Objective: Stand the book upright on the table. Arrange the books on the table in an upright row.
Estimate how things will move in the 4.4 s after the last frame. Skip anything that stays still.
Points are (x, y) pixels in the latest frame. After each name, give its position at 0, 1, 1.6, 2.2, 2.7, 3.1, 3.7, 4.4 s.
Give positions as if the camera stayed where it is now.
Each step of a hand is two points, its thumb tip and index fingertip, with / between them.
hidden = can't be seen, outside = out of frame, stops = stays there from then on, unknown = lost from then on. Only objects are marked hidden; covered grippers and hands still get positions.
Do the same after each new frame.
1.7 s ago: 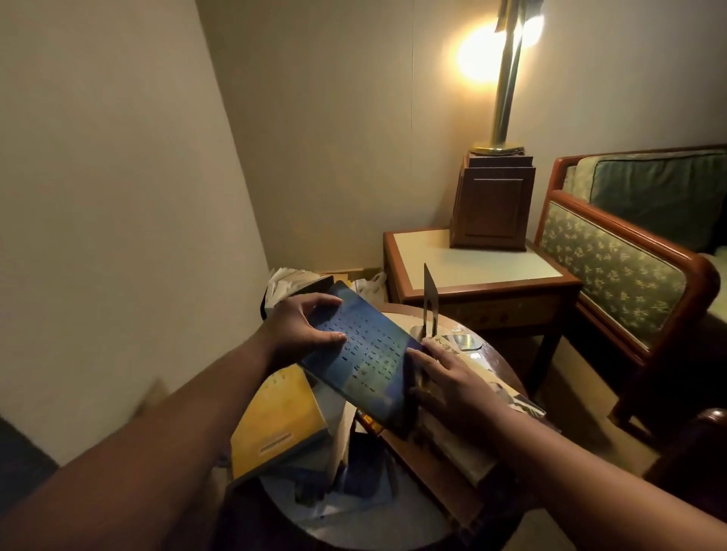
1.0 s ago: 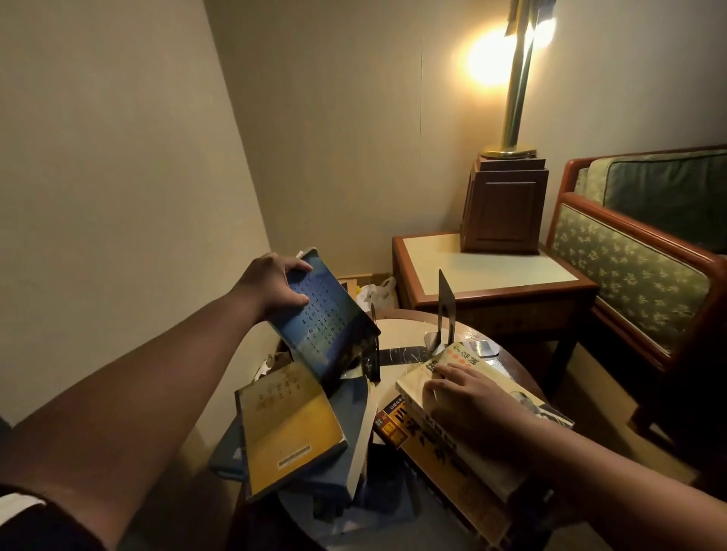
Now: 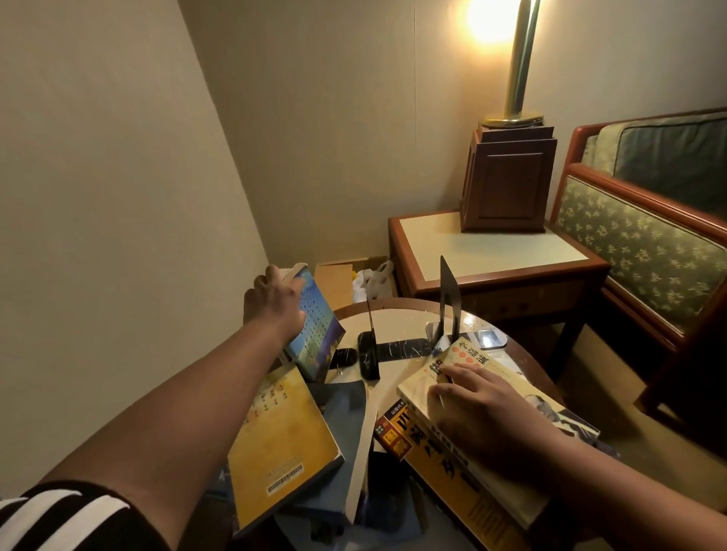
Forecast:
blue paperback book: (315, 325) (309, 320) (307, 319) (304, 319) (301, 324) (307, 324) (304, 326) (299, 345)
thin yellow book with barcode: (281, 445) (267, 440) (317, 431) (317, 454) (359, 393) (344, 312) (326, 314) (314, 322)
left hand: (301, 310)/(296, 284) (290, 327)/(293, 285) (289, 328)/(290, 286) (288, 325)/(291, 286) (290, 325)/(293, 285) (291, 324)/(294, 284) (298, 319)/(296, 277) (304, 342)/(297, 271)
right hand: (434, 420)/(427, 389) (291, 466)/(269, 428) (320, 413)/(316, 405) (254, 475)/(243, 417) (295, 358)/(292, 321) (325, 262)/(332, 222) (321, 300)/(324, 264) (317, 292)/(322, 287)

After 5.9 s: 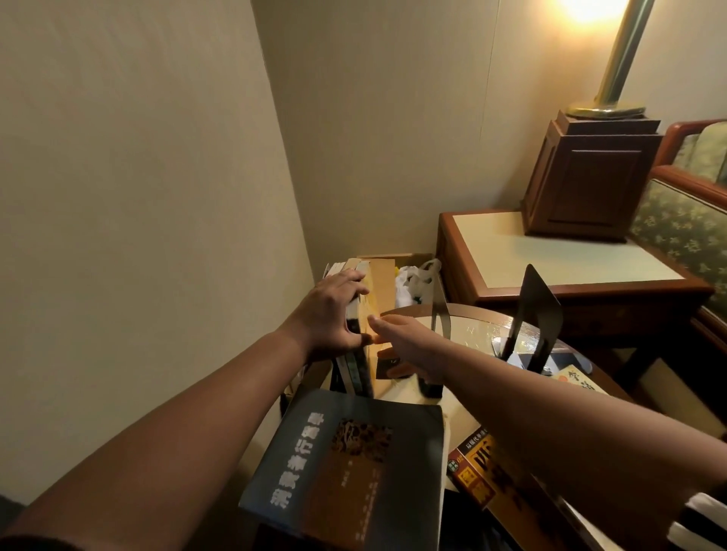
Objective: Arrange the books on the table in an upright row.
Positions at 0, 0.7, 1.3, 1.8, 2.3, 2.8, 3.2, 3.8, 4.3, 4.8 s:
thin yellow book with barcode: (366, 329) (365, 336) (358, 338) (357, 333) (355, 330) (361, 307) (367, 355) (370, 326) (370, 325) (370, 358)
thick gray-blue book with orange panel: (350, 468) (341, 476) (371, 447) (384, 438) (386, 424) (369, 380) (412, 345) (398, 321) (398, 317) (391, 325)
left hand: (372, 337)/(369, 288) (372, 341)/(364, 291) (371, 338)/(363, 289) (371, 337)/(363, 290) (366, 336)/(360, 289) (370, 326)/(362, 279) (361, 318)/(359, 278) (366, 328)/(366, 279) (361, 311)/(360, 275) (351, 307)/(357, 274)
right hand: (366, 318)/(371, 326) (355, 508)/(336, 454) (418, 529)/(359, 440) outside/(266, 488) (324, 510)/(287, 432) (371, 424)/(355, 345) (428, 347)/(447, 286) (386, 283)/(415, 239) (385, 308)/(411, 268) (390, 344)/(387, 288)

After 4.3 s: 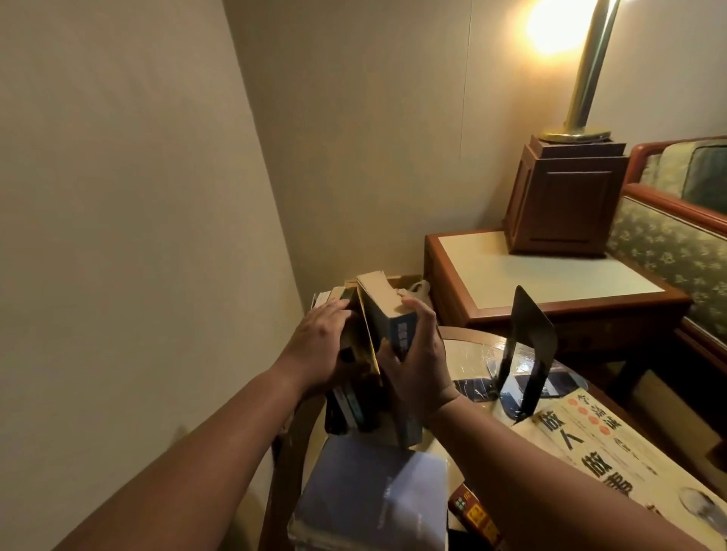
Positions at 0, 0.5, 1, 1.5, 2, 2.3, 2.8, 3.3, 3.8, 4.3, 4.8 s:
thin yellow book with barcode: (365, 358) (367, 394) (367, 394) hidden hidden hidden hidden hidden hidden hidden hidden
thick gray-blue book with orange panel: (392, 347) (386, 358) (383, 347) (371, 350) (370, 354) (367, 352) (370, 354) (372, 367) stops
cream book with black Chinese title: (613, 466) (613, 466) (613, 466) (613, 466) (613, 466) (613, 466) (613, 466) (613, 466) (638, 520) (635, 530) (632, 516)
left hand: (355, 343)/(352, 305) (344, 339)/(349, 304) (370, 355)/(355, 301) (373, 369)/(354, 295) (381, 374)/(355, 296) (377, 373)/(366, 293) (385, 362)/(375, 297) (388, 367)/(379, 304) (386, 367)/(373, 303) stops
right hand: (379, 339)/(404, 297) (387, 378)/(380, 320) (376, 356)/(380, 307) (389, 339)/(386, 322) (372, 340)/(360, 344) (371, 351)/(357, 346) (379, 347)/(372, 346) (424, 398)/(412, 410) (529, 448)/(518, 430) (522, 501)/(493, 425) (504, 448)/(482, 388)

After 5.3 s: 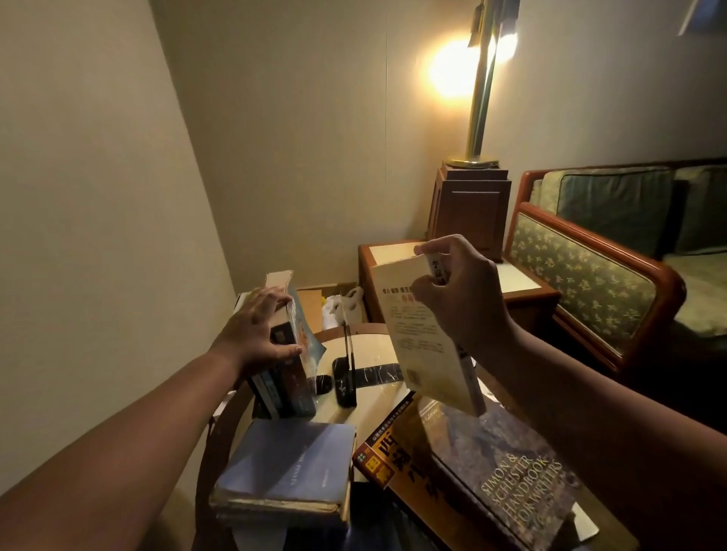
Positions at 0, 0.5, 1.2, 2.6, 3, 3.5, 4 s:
cream book with black Chinese title: (426, 335) (429, 352) (354, 315) (306, 346) (308, 349) (307, 354) (304, 348)
left hand: (299, 350)/(289, 297) (300, 350)/(290, 296) (300, 348)/(289, 296) (296, 346)/(287, 296) (306, 339)/(299, 294) (307, 343)/(308, 303) (306, 339)/(304, 311)
right hand: (412, 275)/(424, 246) (441, 316)/(428, 280) (369, 273)/(365, 226) (305, 330)/(308, 312) (324, 333)/(316, 343) (305, 330)/(299, 340) (305, 328)/(298, 336)

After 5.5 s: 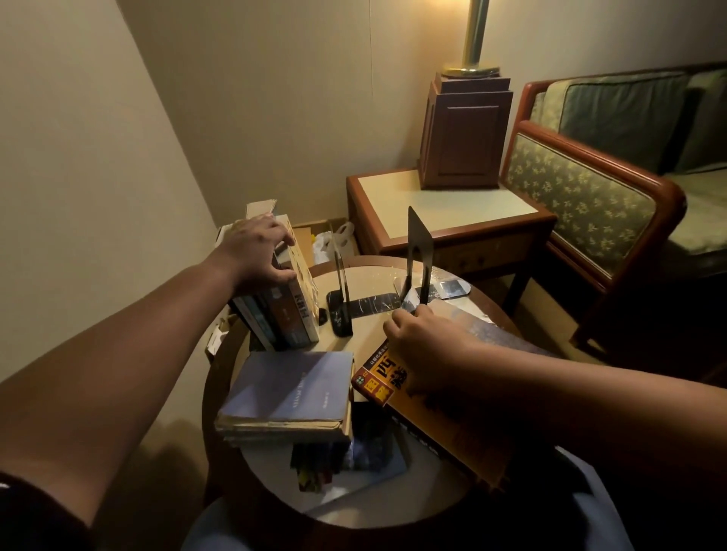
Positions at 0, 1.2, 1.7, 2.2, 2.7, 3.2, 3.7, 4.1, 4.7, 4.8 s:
Simon & Schuster handbook: (483, 341) (410, 278) (390, 263) (324, 161) (309, 241) (305, 264) (309, 272) stops
left hand: (294, 275)/(292, 244) (295, 273)/(291, 245) (298, 275)/(291, 247) (296, 272)/(294, 247) (286, 259)/(285, 239) (288, 273)/(288, 233) (287, 270)/(294, 243) (294, 274)/(295, 244) (313, 271)/(316, 227) (314, 269)/(316, 227)
right hand: (395, 375)/(379, 321) (410, 265)/(408, 216) (396, 254)/(398, 196) (327, 142)/(344, 76) (299, 236)/(308, 191) (303, 274)/(300, 239) (320, 278)/(311, 292) (318, 273)/(309, 280) (318, 274)/(305, 279) (317, 276)/(305, 286)

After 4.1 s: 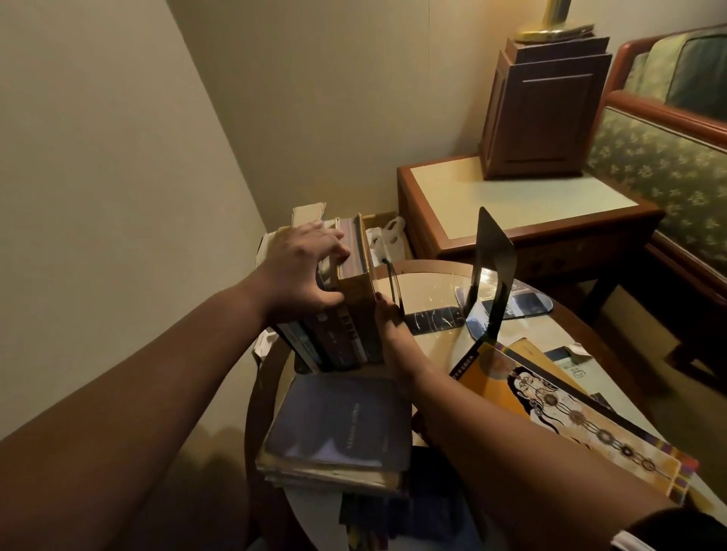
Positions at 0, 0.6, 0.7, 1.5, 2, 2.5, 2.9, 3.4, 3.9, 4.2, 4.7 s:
Simon & Schuster handbook: (360, 293) (362, 296) (363, 297) (368, 302) (369, 306) stops
orange book with black spine: (557, 420) (557, 420) (557, 420) (562, 463) (589, 430) (594, 425) (569, 387) (523, 307) (523, 323) (486, 310) (416, 216)
left hand: (345, 296)/(345, 257) (366, 292)/(370, 237) (367, 289)/(369, 237) (368, 293)/(369, 238) (367, 290)/(367, 235) (368, 290)/(367, 236) (370, 293)/(369, 237) (369, 293)/(369, 237) (369, 291)/(368, 236) stops
right hand: (372, 294)/(360, 295) (372, 295)/(356, 295) (371, 295)/(355, 302) (461, 494)/(439, 394) (503, 470)/(441, 400) (481, 438)/(453, 379) (500, 381)/(475, 327) (529, 235)/(550, 182) (530, 321)/(533, 241) (490, 295)/(488, 218) (412, 212)/(427, 130)

